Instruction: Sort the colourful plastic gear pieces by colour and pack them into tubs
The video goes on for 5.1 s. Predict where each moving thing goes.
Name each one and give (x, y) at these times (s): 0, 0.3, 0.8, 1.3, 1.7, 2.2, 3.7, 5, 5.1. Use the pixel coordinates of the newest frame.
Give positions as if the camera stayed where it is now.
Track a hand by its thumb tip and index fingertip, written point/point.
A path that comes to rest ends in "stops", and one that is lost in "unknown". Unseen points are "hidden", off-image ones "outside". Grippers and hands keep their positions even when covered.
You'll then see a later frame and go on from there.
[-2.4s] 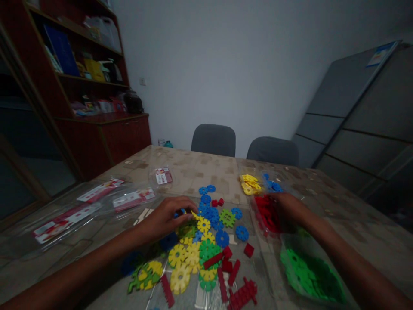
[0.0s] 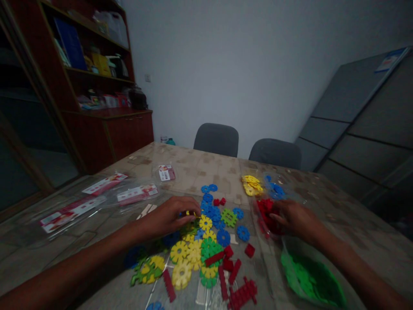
left hand: (196, 217)/(201, 221) (197, 218)/(202, 223) (187, 201)/(190, 204) (185, 202)/(189, 205) (185, 203)/(190, 206) (180, 211)/(186, 208) (169, 247)/(179, 233) (173, 300)/(190, 272) (175, 296)/(192, 269)

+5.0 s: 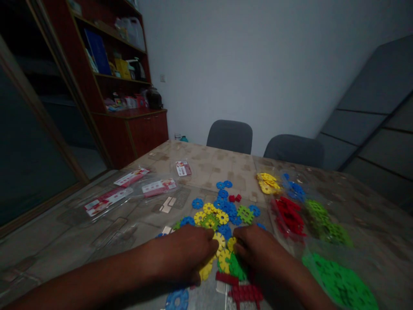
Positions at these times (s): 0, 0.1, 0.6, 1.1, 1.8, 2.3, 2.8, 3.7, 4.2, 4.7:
yellow gear: hidden hidden hidden (219, 245) (218, 249) (221, 251) (230, 264) (232, 237) (231, 223) (234, 217)
yellow gear: hidden hidden hidden hidden (205, 253) (207, 255) (207, 253) (208, 250) (211, 232) (211, 226)
left hand: (195, 285)/(209, 262) (196, 281)/(211, 259) (187, 265)/(201, 247) (198, 261)/(207, 247) (200, 243)/(206, 243) (199, 266)/(209, 249) (194, 289)/(214, 263) (196, 251)/(208, 252) (203, 234)/(209, 231) (205, 229)/(211, 225)
right hand: (238, 246)/(237, 254) (236, 248)/(234, 255) (223, 259)/(214, 244) (233, 252)/(223, 240) (226, 254)/(222, 240) (228, 258)/(226, 244) (240, 275)/(232, 264) (230, 243)/(225, 238) (229, 227)/(225, 224) (230, 216)/(230, 217)

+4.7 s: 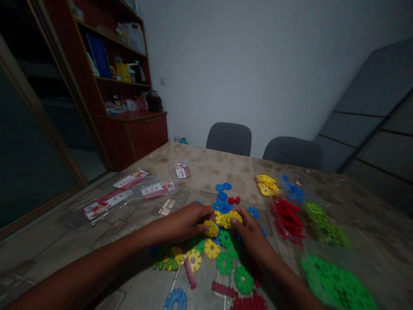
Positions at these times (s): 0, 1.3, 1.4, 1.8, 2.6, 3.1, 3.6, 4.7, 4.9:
yellow gear: (233, 219) (282, 176) (274, 179) hidden hidden hidden hidden hidden hidden
yellow gear: (210, 228) (280, 177) (271, 180) hidden hidden hidden hidden hidden hidden
yellow gear: (212, 248) (212, 248) (212, 248) (212, 248) (213, 258) (216, 264) (223, 255) hidden hidden
lime green lattice piece: (205, 225) (205, 225) (205, 225) (205, 225) (204, 229) (204, 231) (194, 227) (185, 228) (184, 228)
left hand: (204, 231)/(210, 228) (213, 209)/(213, 209) (212, 208)/(212, 209) (198, 219)/(202, 220) (199, 232)/(203, 228) (198, 246)/(208, 226) (190, 239)/(196, 223) (210, 234)/(214, 237) (223, 265)/(222, 269)
right hand: (229, 218)/(230, 219) (276, 173)/(278, 170) (275, 173)/(276, 170) (267, 189)/(262, 188) (219, 267)/(211, 257) (223, 277)/(217, 260) (231, 263)/(221, 251) (256, 275)/(246, 266) (259, 296)/(246, 271)

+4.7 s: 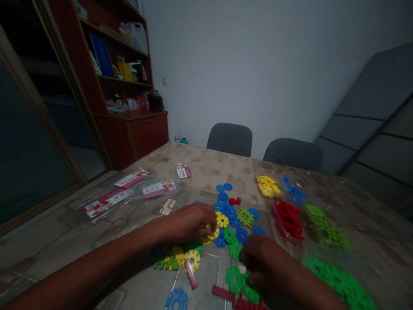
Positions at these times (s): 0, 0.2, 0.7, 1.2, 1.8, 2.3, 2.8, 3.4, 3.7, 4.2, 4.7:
green gear: (196, 246) (196, 246) (196, 246) (195, 247) (193, 248) (192, 246) (195, 232) (195, 237) (200, 233) (202, 233) (205, 236)
large green gear: (252, 288) (252, 288) (252, 288) (252, 288) (252, 288) (252, 288) (252, 290) (253, 292) (257, 298) (235, 244) (241, 250)
green gear: (235, 278) (235, 278) (235, 278) (242, 251) (240, 252) (258, 257) hidden hidden hidden (237, 244) (243, 250)
small green gear: (230, 235) (230, 235) (230, 235) (230, 235) (230, 235) (230, 235) (230, 235) (230, 235) (230, 235) (227, 239) (234, 250)
left hand: (211, 235)/(215, 237) (223, 266)/(223, 270) (234, 304)/(237, 280) (204, 251)/(210, 249) (185, 251)/(196, 243) (186, 245)/(193, 240) (189, 234)/(199, 229) (188, 239)/(197, 234) (192, 235)/(199, 231) (196, 234)/(201, 231) (198, 239)/(204, 235)
right hand: (256, 276)/(246, 267) (260, 297)/(246, 272) (250, 252)/(251, 249) (244, 262)/(239, 246) (244, 261)/(241, 247) (260, 261)/(250, 259) (263, 282)/(245, 285) (262, 279)/(248, 280) (268, 295)/(251, 291) (237, 249)/(233, 241) (244, 254)/(235, 241)

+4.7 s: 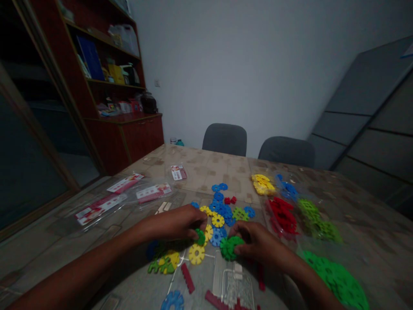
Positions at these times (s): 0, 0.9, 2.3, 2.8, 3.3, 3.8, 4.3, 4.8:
green gear: (200, 237) (220, 252) hidden hidden hidden hidden hidden hidden
large green gear: (232, 247) (222, 252) hidden hidden hidden hidden hidden hidden
green gear: (231, 247) (222, 252) hidden hidden hidden hidden hidden hidden
lime green lattice piece: (240, 215) (240, 215) (240, 215) (240, 215) (238, 216) (238, 219) (206, 237) (197, 246)
lime green lattice piece: (182, 229) (182, 229) (182, 229) (189, 232) (197, 238) (196, 243) (195, 245) (196, 247)
lime green lattice piece: hidden (172, 236) (172, 236) hidden hidden hidden (176, 231) (183, 231)
left hand: (193, 240)/(199, 236) (211, 258)/(213, 250) (175, 226)/(187, 213) (183, 233)/(187, 225) (186, 251)/(195, 236) (183, 240)/(197, 228) (164, 240)/(182, 223) (179, 225)/(187, 222)
right hand: (239, 252)/(230, 240) (230, 263)/(226, 253) (248, 256)/(236, 252) (235, 256)/(227, 255) (239, 227)/(236, 212) (242, 226)/(239, 209) (212, 252)/(208, 221) (201, 261)/(199, 224)

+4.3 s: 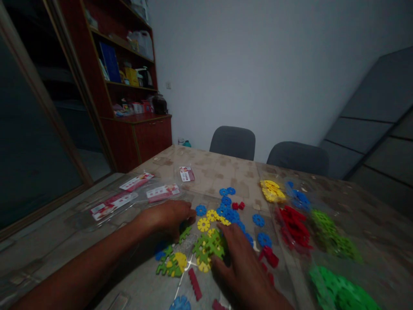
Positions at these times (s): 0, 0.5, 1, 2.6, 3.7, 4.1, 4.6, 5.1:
lime green lattice piece: (215, 243) (205, 251) (227, 264) (330, 227) hidden hidden hidden hidden
lime green lattice piece: (203, 250) (204, 252) (226, 265) (330, 229) hidden hidden hidden hidden
lime green lattice piece: (185, 233) (192, 235) (222, 249) (330, 226) hidden hidden hidden hidden
lime green lattice piece: (169, 264) (169, 264) hidden hidden (195, 260) (223, 255) (289, 240) (336, 232)
left hand: (172, 241)/(189, 226) (188, 228)/(195, 225) (221, 251)/(222, 240) unknown
right hand: (220, 258)/(217, 226) (208, 267)/(206, 228) (235, 286)/(229, 231) (333, 227)/(329, 216) (343, 223)/(336, 222) (336, 220)/(329, 222) (296, 243)/(291, 250) (345, 235)/(349, 244)

